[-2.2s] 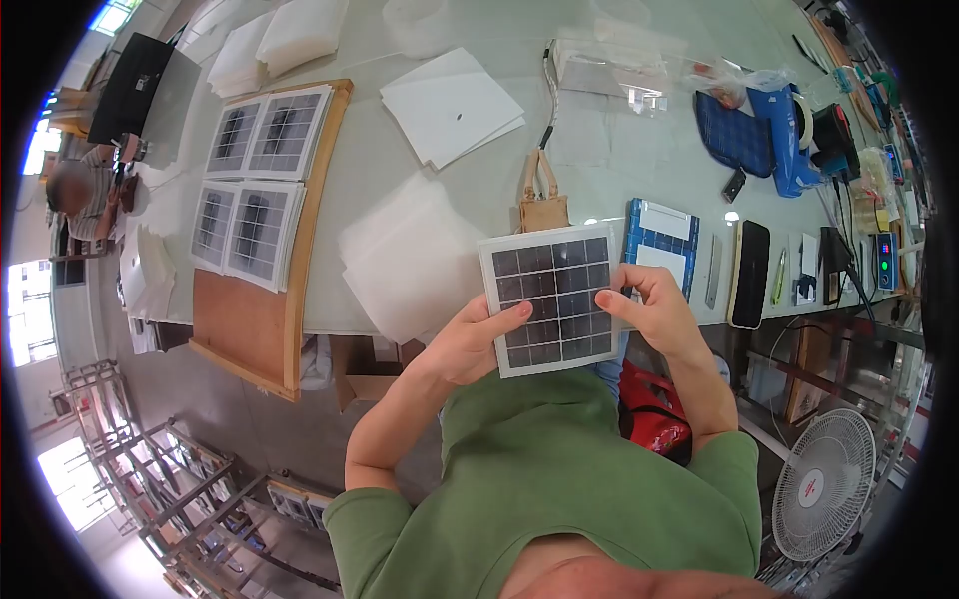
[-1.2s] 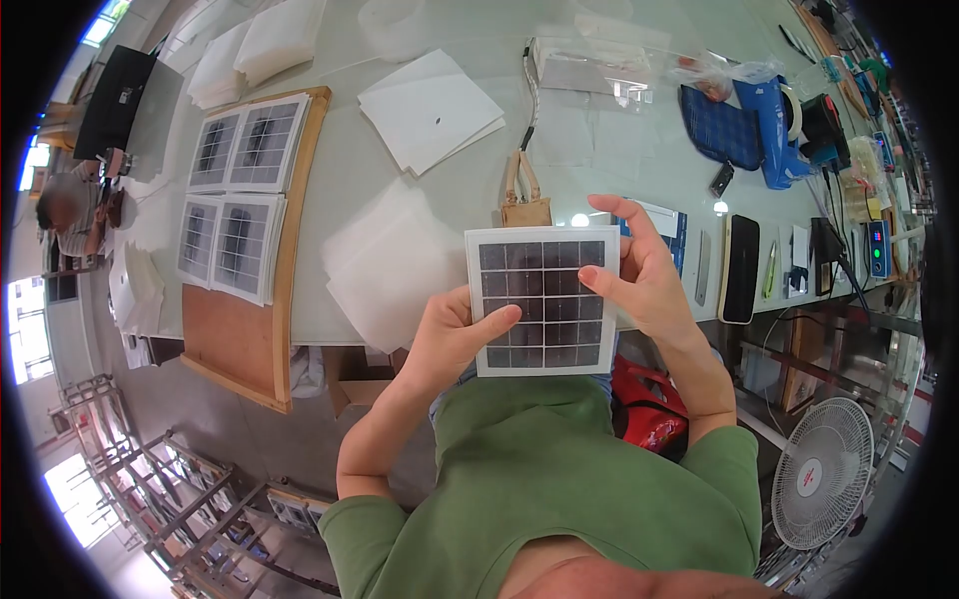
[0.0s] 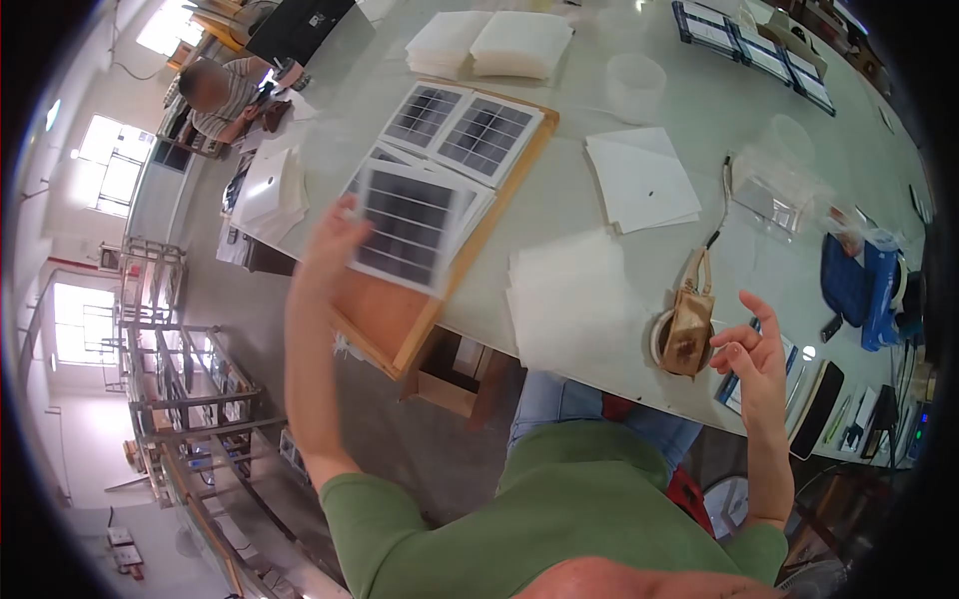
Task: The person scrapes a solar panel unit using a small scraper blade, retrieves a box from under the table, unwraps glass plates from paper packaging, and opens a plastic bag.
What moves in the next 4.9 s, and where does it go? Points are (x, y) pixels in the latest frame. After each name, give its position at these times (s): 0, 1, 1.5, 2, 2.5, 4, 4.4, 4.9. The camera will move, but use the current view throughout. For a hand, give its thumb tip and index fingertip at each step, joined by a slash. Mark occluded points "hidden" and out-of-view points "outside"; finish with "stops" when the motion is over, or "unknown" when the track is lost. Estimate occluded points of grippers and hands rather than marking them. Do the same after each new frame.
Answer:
white-bordered solar panel: (406, 228) (433, 214) stops
clear glass plate: hidden hidden hidden (778, 194) (738, 303) hidden hidden hidden
left hand: (365, 223)/(362, 199) (566, 311)/(587, 270) (609, 335)/(619, 295) (596, 330)/(603, 307) (583, 294)/(582, 267) (596, 360)/(591, 349) stops
right hand: (731, 346)/(743, 295) (683, 515)/(687, 423) (820, 409)/(837, 334) (802, 213)/(819, 211) (776, 324)/(803, 277) (607, 305)/(608, 285) (594, 291)/(593, 275) (594, 293)/(590, 282)

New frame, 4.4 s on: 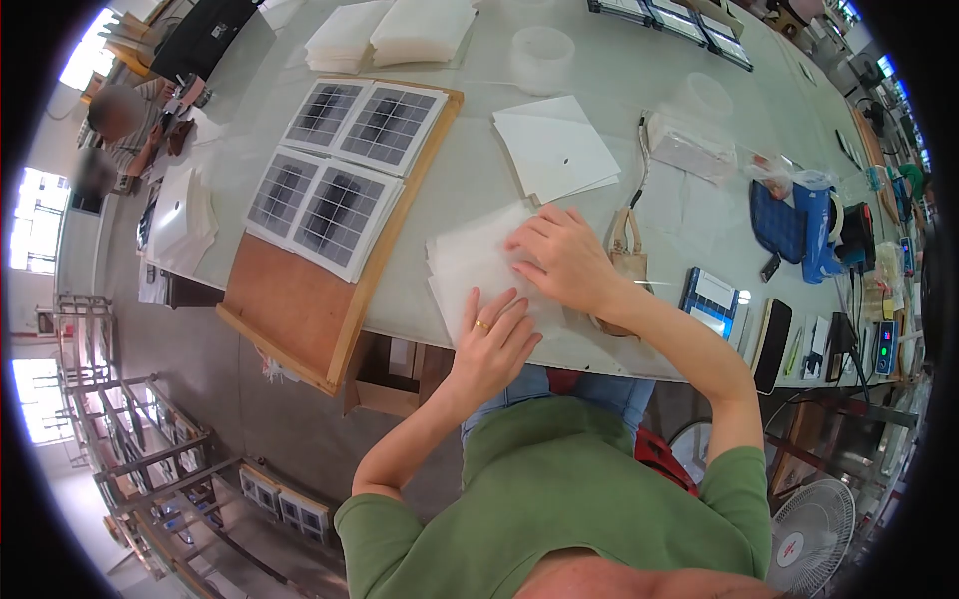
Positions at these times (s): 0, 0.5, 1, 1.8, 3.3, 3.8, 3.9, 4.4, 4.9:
translucent film sheet: (489, 270) (489, 269) (498, 280) (584, 359) (622, 289) (620, 296) (621, 298) stops
left hand: (535, 337)/(528, 326) (535, 340)/(528, 325) (476, 340)/(481, 326) (591, 370)/(594, 323) (581, 344)/(596, 331) (620, 392)/(633, 349) (620, 393)/(635, 350) (619, 400)/(637, 357) (609, 401)/(628, 361)
right hand: (522, 267)/(518, 251) (522, 270)/(516, 259) (512, 321)/(514, 286) (644, 350)/(630, 327) (660, 279)/(682, 242) (655, 296)/(686, 235) (656, 300)/(687, 239) (710, 307)/(733, 264) (736, 312)/(742, 299)

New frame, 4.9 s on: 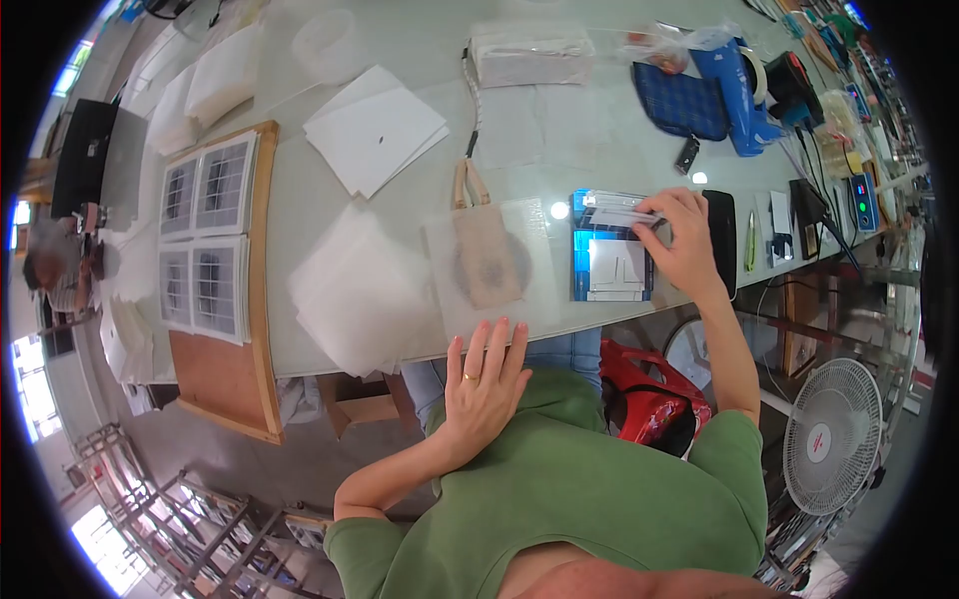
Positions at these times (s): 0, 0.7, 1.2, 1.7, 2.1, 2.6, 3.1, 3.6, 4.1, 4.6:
solar cell panel: (613, 244) (491, 298) (488, 272) stops
right hand: (644, 228)/(646, 210) (515, 265)/(500, 228) (506, 235)/(498, 210) (506, 236)/(499, 212) (508, 235)/(502, 215) (509, 234)/(503, 215) (505, 234)/(499, 215) (505, 234)/(500, 212) (554, 189)/(553, 171) (578, 218)/(576, 208)

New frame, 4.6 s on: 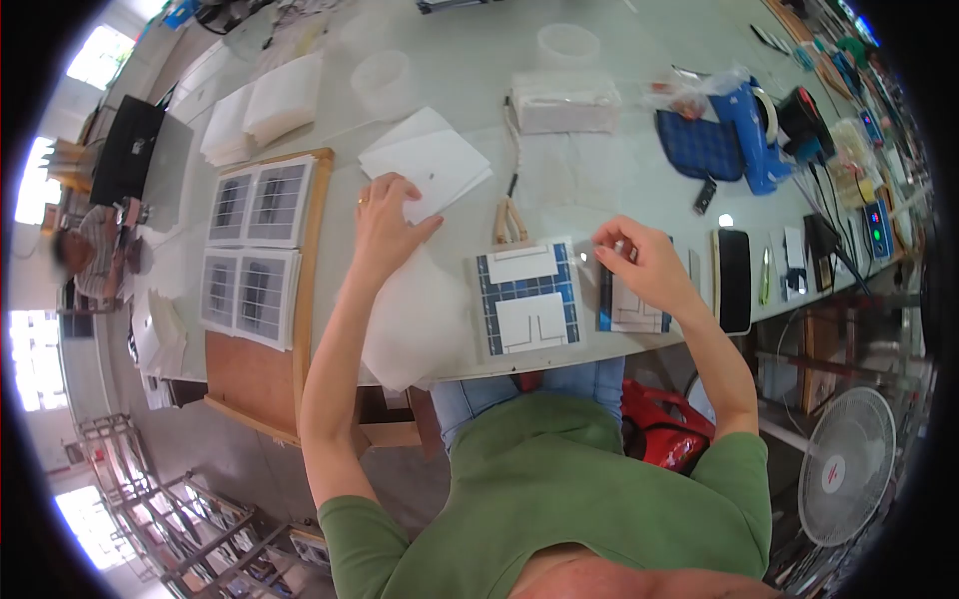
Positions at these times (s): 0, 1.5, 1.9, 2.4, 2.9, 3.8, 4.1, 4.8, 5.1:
white backing sheet with hole: (424, 162) (530, 297) (529, 297) (531, 298) hidden hidden hidden hidden hidden
left hand: (430, 222)/(413, 196) (467, 369)/(489, 364) (467, 368)/(486, 363) (496, 363)/(500, 346) (487, 350)/(510, 279) (498, 318)/(516, 299) (497, 315)/(514, 297) (490, 309)/(513, 295) (479, 297)/(513, 293)
right hand: (604, 253)/(602, 245) (562, 305)/(578, 295) (563, 306)/(578, 293) (555, 348)/(593, 306) (597, 302)/(606, 285) (594, 258)/(611, 244) (588, 322)/(600, 316) (584, 321)/(596, 326) (587, 315)/(596, 323)

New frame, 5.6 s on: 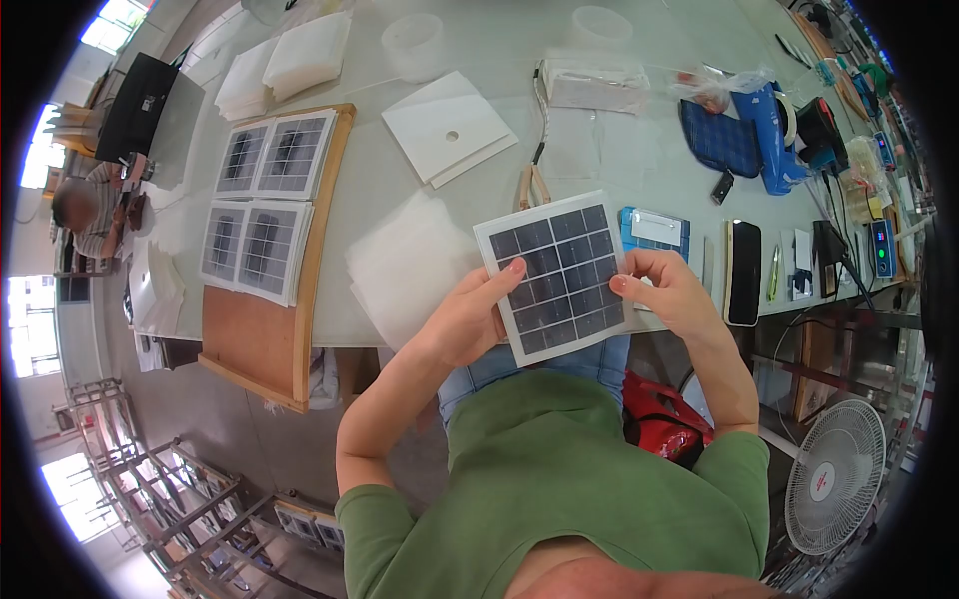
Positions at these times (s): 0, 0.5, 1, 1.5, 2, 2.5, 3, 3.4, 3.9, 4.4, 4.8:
solar cell panel: (556, 279) (556, 280) (554, 280) (553, 247) (565, 286) (572, 269) (555, 262) (547, 262) (542, 259) (517, 251) (535, 254)
left hand: (516, 257)/(547, 263) (516, 258)/(547, 264) (514, 261)/(548, 266) (489, 259)/(533, 239) (484, 296)/(510, 296) (490, 298)/(521, 300) (477, 302)/(511, 302) (478, 313)/(508, 315) (477, 319)/(501, 314) (466, 303)/(488, 300) (477, 305)/(497, 303)
right hand: (614, 283)/(619, 291) (618, 285)/(621, 294) (614, 285)/(620, 296) (602, 306)/(581, 275) (619, 290)/(601, 282) (653, 305)/(608, 268) (649, 300)/(646, 262) (628, 307)/(627, 269) (629, 300)/(637, 264) (712, 273)/(724, 264) (711, 294)/(717, 292)

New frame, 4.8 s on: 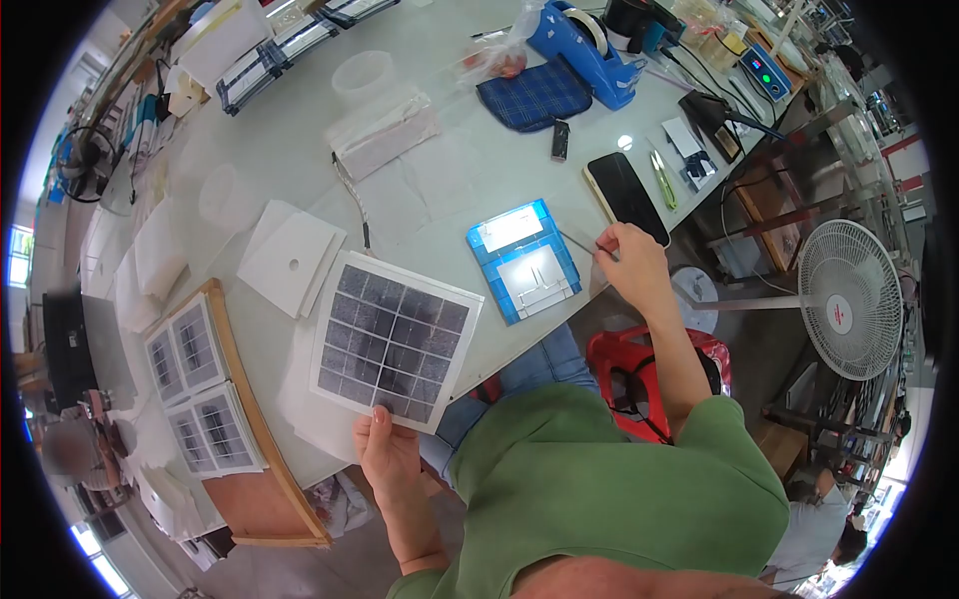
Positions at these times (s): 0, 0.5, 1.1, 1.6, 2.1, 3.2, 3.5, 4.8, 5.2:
solar cell panel: (394, 340) (418, 331) (412, 334) (410, 338) (407, 339) (413, 339) (413, 339) (418, 339) (422, 340)
metal scraper blade: (584, 249) (591, 254) (554, 348) (535, 352) (510, 348) (520, 347) stops
left hand: (373, 410)/(385, 401) (395, 402)/(407, 397) (385, 406)/(402, 394) (381, 417)/(398, 400) (388, 416)/(405, 404) (392, 417)/(406, 409) (392, 419)/(407, 411) (395, 418)/(409, 409) (403, 417)/(416, 412)
right hand: (600, 251)/(606, 244) (611, 279)/(618, 268) (593, 374)/(589, 362) (574, 381)/(568, 367) (552, 377)/(548, 369) (557, 371)/(555, 365) stops

